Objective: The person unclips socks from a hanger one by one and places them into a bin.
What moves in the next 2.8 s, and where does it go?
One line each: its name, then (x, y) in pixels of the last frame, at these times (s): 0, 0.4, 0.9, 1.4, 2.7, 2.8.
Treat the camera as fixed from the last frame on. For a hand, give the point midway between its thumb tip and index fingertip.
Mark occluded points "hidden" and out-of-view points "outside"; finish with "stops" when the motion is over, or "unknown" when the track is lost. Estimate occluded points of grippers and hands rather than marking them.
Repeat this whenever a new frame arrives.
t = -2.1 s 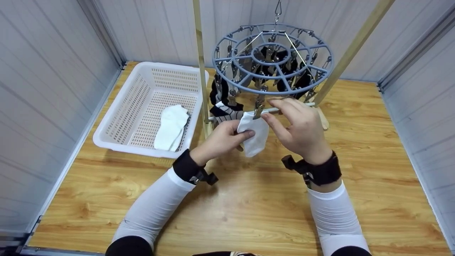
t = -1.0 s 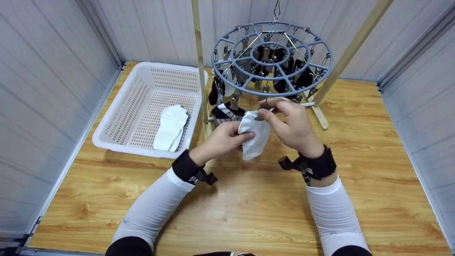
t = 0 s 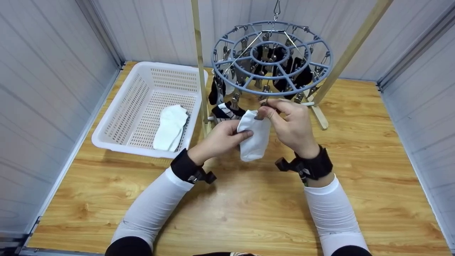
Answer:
white sock: (254, 136) (251, 136) (248, 137) (244, 134) (224, 125) (221, 124)
left hand: (249, 133) (247, 135) (244, 135) (240, 133) (221, 124) (217, 124)
right hand: (258, 106) (259, 105) (260, 103) (262, 101) (287, 92) (287, 91)

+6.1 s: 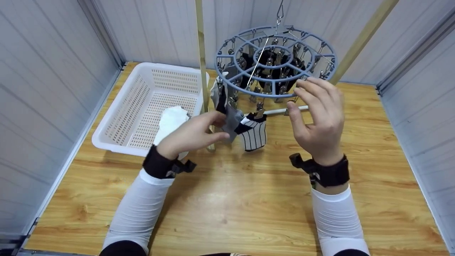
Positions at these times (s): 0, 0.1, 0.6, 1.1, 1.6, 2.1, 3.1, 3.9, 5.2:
black and white striped sock: (252, 132) (252, 132) (255, 128) (256, 132) (251, 138) (253, 139) (255, 140) (254, 142) (251, 142)
left hand: (226, 127) (231, 128) (242, 128) (246, 133) (241, 132) stops
right hand: (290, 94) (288, 95) (290, 94) (292, 95) (296, 92) (305, 87) (263, 108) (257, 108) (262, 108)

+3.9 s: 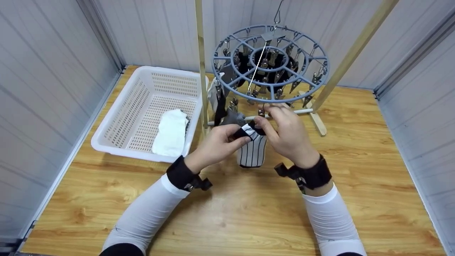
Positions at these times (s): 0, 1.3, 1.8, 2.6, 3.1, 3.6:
black and white striped sock: (252, 145) (250, 145) (248, 145) (246, 146) (242, 144) (235, 138)
left hand: (245, 139) (242, 139) (242, 138) (240, 139) (235, 136) (226, 131)
right hand: (255, 112) (261, 112) (266, 110) (275, 105) (286, 99) (282, 95)

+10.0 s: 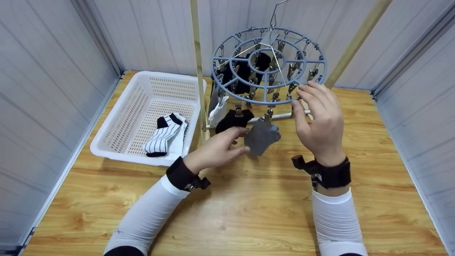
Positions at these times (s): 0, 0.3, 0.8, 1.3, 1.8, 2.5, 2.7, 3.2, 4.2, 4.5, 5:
gray sock: (262, 137) (262, 137) (262, 130) (255, 134) (258, 132) (256, 133) (255, 134) (255, 138) (257, 136) (256, 135) (253, 135)
left hand: (247, 138) (252, 133) (255, 133) (256, 136) (249, 143) (249, 142) (250, 142) (253, 145) (246, 143) stops
right hand: (293, 94) (295, 93) (294, 92) (292, 93) (292, 93) (274, 112) (268, 112) (258, 111) (261, 113) stops

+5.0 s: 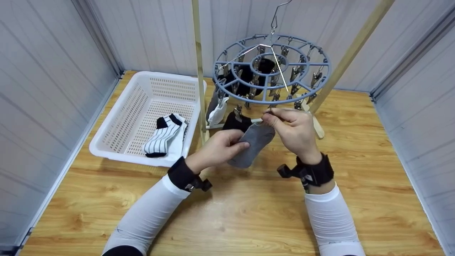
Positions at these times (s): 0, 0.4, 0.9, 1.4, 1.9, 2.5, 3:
gray sock: (252, 145) (243, 146) (242, 146) (240, 146) (238, 145) (233, 144) (230, 142)
left hand: (243, 145) (242, 145) (242, 145) (239, 145) (236, 144) (234, 142) (224, 141)
right hand: (261, 114) (263, 113) (267, 110) (285, 109) (283, 103) (292, 98) (291, 98)

